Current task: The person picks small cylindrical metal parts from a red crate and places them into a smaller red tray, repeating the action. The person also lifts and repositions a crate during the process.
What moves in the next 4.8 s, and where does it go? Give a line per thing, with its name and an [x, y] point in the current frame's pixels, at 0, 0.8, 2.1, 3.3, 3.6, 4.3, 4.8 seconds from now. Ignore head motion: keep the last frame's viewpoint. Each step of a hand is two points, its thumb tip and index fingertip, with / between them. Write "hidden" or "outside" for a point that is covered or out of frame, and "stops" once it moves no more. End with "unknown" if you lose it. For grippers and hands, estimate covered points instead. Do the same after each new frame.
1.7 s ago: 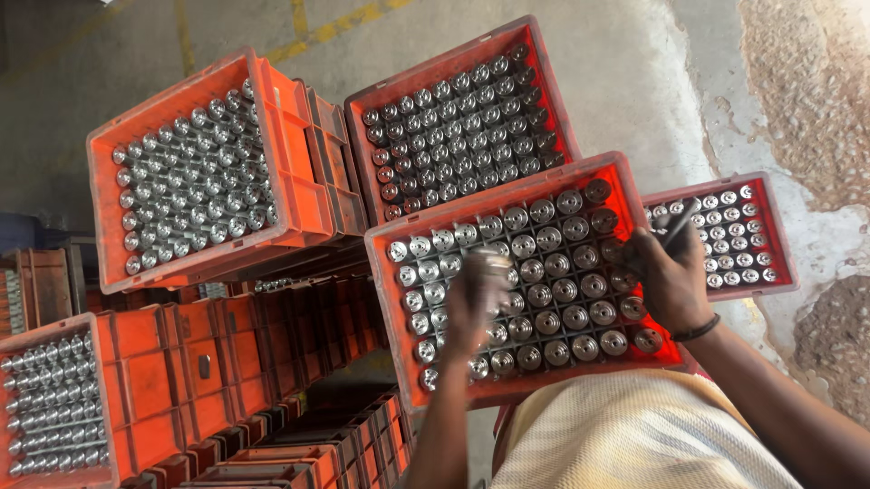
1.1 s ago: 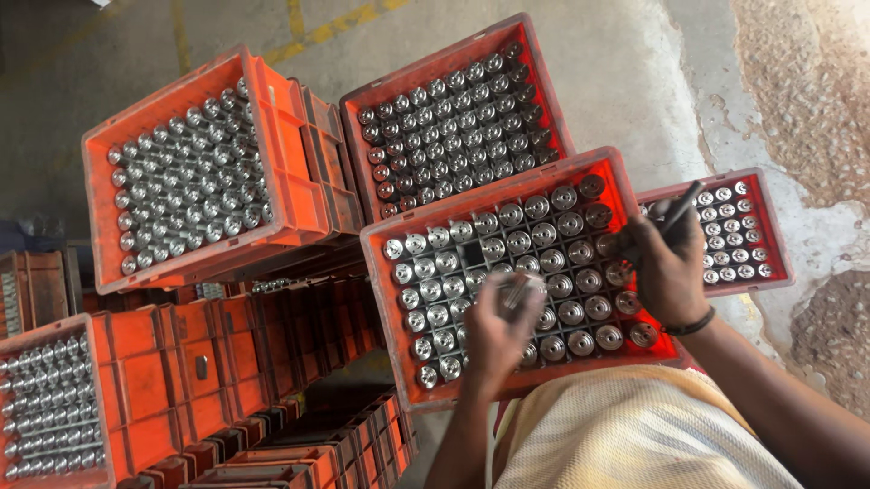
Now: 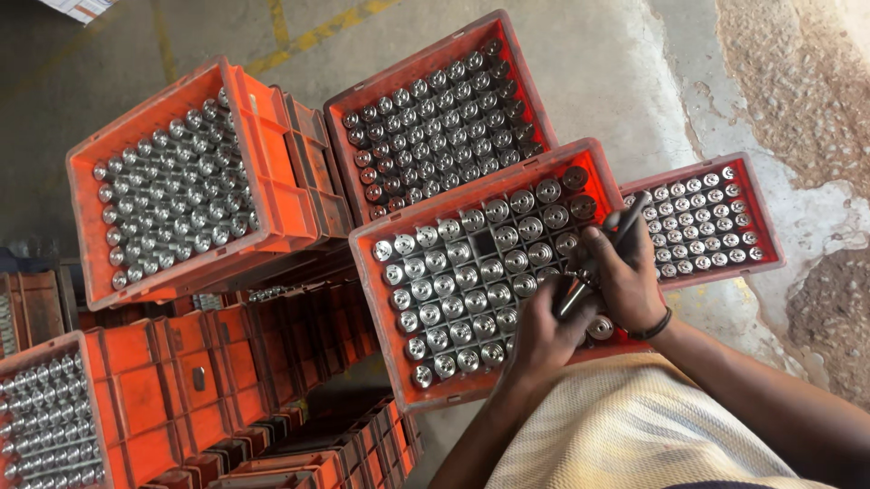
metal rod gauge with round head: [618, 231] [672, 226] [720, 206] [713, 203] [729, 203] [697, 216] [739, 193]
cylindrical steel part: [575, 295] [479, 245] hidden [482, 244] stops
cylindrical steel part: [530, 227] [530, 227] [530, 227] [589, 301] [528, 230] stops
cylindrical steel part: [555, 217] [555, 217] [555, 217] [555, 217] [555, 217] [569, 260] [601, 295]
left hand: [592, 302]/[581, 287] [510, 253]/[485, 239] [516, 257]/[496, 231] [612, 306]/[598, 285] [542, 251]/[521, 224] [588, 268]/[584, 253] [625, 299]/[610, 279]
right hand: [591, 236]/[607, 229] [643, 222]/[661, 216] [692, 200]/[713, 193] [685, 196]/[704, 188] [704, 198]/[722, 191] [667, 210]/[683, 206] [697, 188]/[714, 179]

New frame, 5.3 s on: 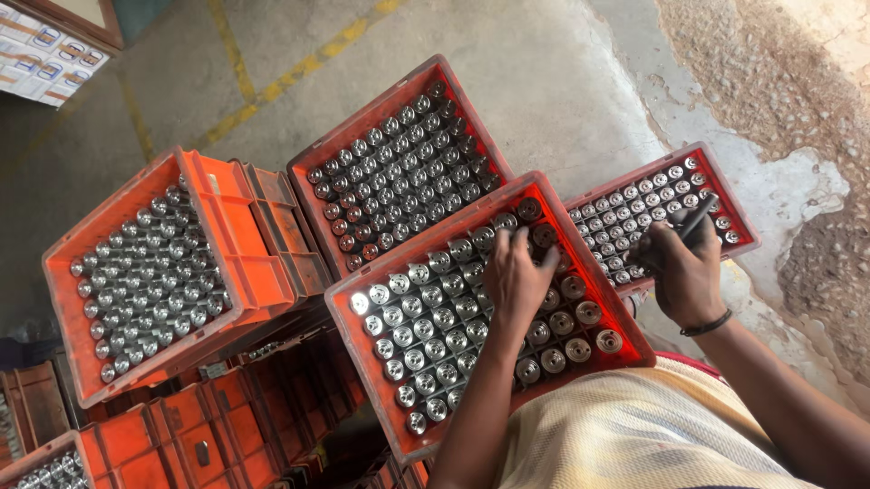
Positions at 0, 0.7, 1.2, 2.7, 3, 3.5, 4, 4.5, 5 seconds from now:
metal rod gauge with round head: [682, 228] [634, 236] [721, 193] [687, 205] [659, 226] [613, 232] [610, 240] [669, 213] [640, 221]
cylindrical steel part: [544, 235] [585, 295] [538, 260] hidden [544, 236] stops
cylindrical steel part: [504, 223] [504, 223] [504, 223] hidden [507, 226] [567, 293] [573, 314] [505, 225] [505, 225]
cylindrical steel part: [483, 238] [483, 238] [483, 238] [483, 238] [483, 238] [483, 238] [483, 238] [486, 239] [493, 271]
left hand: [553, 252]/[524, 233] [606, 305]/[591, 289] [556, 273]/[531, 244] [538, 247]/[510, 215] [520, 229]/[499, 225] [585, 297]/[569, 274] [580, 286]/[583, 274] [506, 249]/[472, 229] [498, 275]/[509, 268]
right hand: [656, 225]/[673, 217] [606, 230]/[624, 223] [692, 182]/[714, 175] [660, 202]/[676, 192] [632, 225]/[649, 217] [600, 225]/[614, 218] [585, 238]/[599, 230] [644, 210]/[659, 202] [617, 220]/[632, 212]

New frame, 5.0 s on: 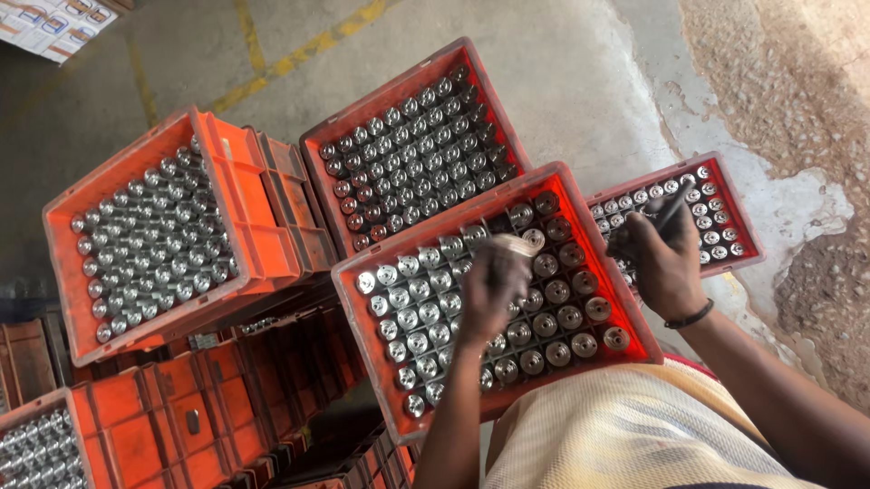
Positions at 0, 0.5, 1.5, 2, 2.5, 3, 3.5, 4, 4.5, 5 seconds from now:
metal rod gauge with round head: [658, 221] [627, 233] [644, 232] [646, 239] [605, 250] [719, 180] [646, 229] [592, 246] [650, 238] [647, 255]
cylindrical steel part: [508, 258] [576, 298] [488, 229] [498, 226] stops
cylindrical steel part: [474, 236] [474, 236] [470, 242] [468, 244] [559, 307] [473, 260] [473, 235] stops
cylindrical steel part: [451, 247] [451, 247] [451, 247] [451, 247] [451, 247] [443, 256] [435, 265] [553, 306] [457, 250] [452, 245]
left hand: [512, 263]/[521, 258] [599, 302]/[583, 285] [499, 242]/[481, 231] [481, 250]/[464, 245] [582, 310]/[569, 289] [492, 271]/[461, 245] [459, 261]/[440, 246] [575, 305]/[570, 294] [467, 273]/[439, 250] [436, 262]/[416, 250]
right hand: [634, 218]/[650, 212] [600, 229]/[619, 219] [622, 230]/[633, 217] [622, 232]/[639, 220] [578, 243]/[597, 234] [694, 167]/[714, 164] [622, 222]/[640, 211] [566, 250]/[583, 239] [626, 230]/[642, 224] [620, 249]/[637, 240]

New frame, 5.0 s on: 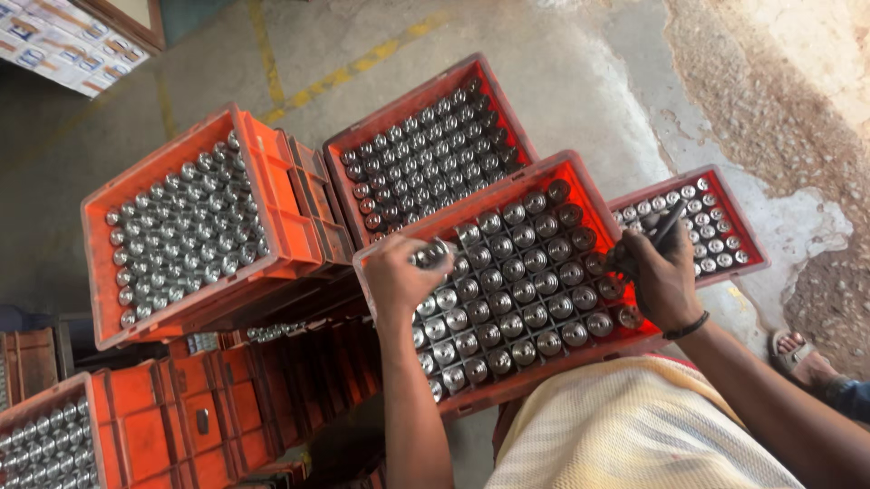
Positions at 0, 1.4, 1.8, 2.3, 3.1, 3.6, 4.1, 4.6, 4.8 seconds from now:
metal rod gauge with round head: [657, 235] [624, 227] [583, 237] [662, 190] [620, 224] [599, 236] [638, 231] [682, 224] [671, 228]
cylindrical steel part: [434, 255] [448, 243] stops
cylindrical steel part: hidden [418, 258] [555, 300] [441, 280] [427, 252] stops
cylindrical steel part: [406, 262] [406, 262] [406, 262] [406, 262] [497, 287] [562, 310] [567, 318] [407, 262] [407, 262]
left hand: [452, 252]/[433, 241] [429, 256]/[406, 245] [563, 306]/[554, 286] [463, 285]/[436, 273] [505, 289]/[506, 275] [584, 311]/[573, 291] [588, 320]/[583, 311] [412, 282]/[386, 263] [406, 290]/[376, 273]
right hand: [630, 230]/[646, 222] [599, 227]/[612, 218] [563, 237]/[574, 226] [637, 188]/[654, 181] [595, 227]/[606, 219] [572, 238]/[585, 232] [602, 246]/[599, 241] [659, 222]/[670, 227] [648, 226]/[659, 231]

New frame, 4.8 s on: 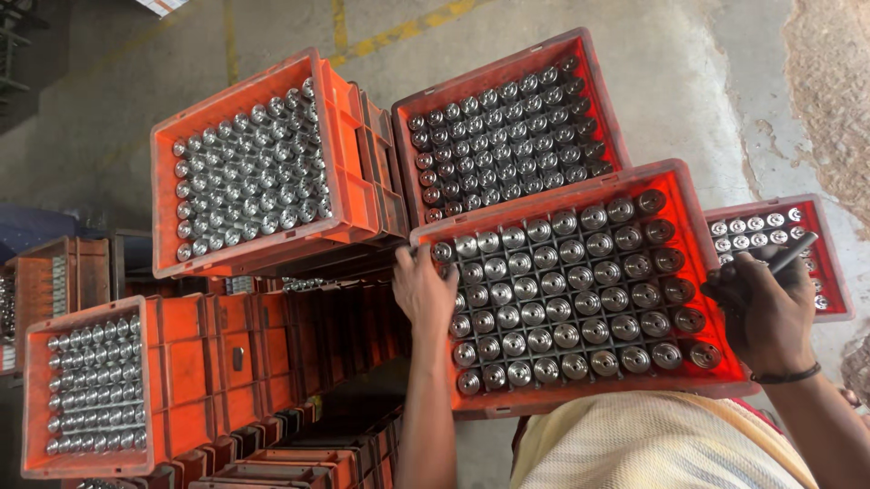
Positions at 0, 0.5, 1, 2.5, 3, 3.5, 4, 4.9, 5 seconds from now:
metal rod gauge with round head: [772, 266] [739, 265] [679, 261] [563, 320] [430, 343] [443, 343] outside outside outside
red crate of metal parts: [574, 292] [574, 292] [574, 292] [574, 292] [562, 291] [565, 316] [561, 406] outside outside
cylindrical steel part: [440, 254] [472, 282] [620, 332] [442, 252] hidden hidden hidden hidden hidden
left hand: [456, 273]/[428, 250] [461, 293]/[486, 265] [643, 340]/[619, 307] [534, 312]/[554, 304] [448, 336]/[433, 304] [460, 329]/[462, 335] [495, 484]/[481, 461] outside outside
right hand: [743, 259]/[756, 267] [708, 258]/[723, 256] [650, 261]/[666, 255] [578, 339]/[573, 306] [685, 258]/[717, 255] [655, 259]/[653, 240] [651, 378]/[656, 366] outside outside

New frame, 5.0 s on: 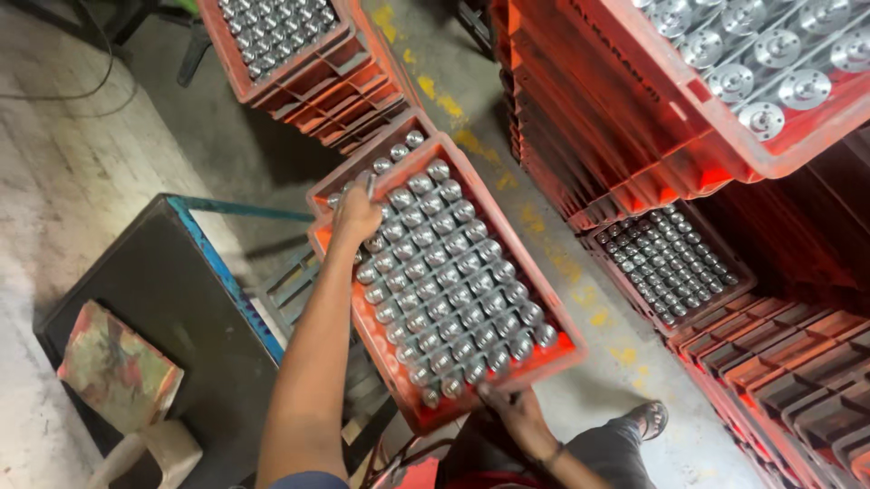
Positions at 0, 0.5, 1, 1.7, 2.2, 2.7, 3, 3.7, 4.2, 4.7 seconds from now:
metal rod gauge with round head: [370, 204] [337, 271] [323, 287] outside outside outside outside outside outside outside
red crate of metal parts: [446, 280] [420, 235] [403, 232] hidden hidden hidden hidden hidden hidden hidden
left hand: [381, 195]/[375, 159] [358, 247]/[360, 243] [325, 270]/[297, 257] outside outside outside outside outside outside outside
right hand: [467, 370]/[468, 377] [448, 308]/[468, 284] [418, 310]/[429, 286] outside outside outside outside outside outside outside

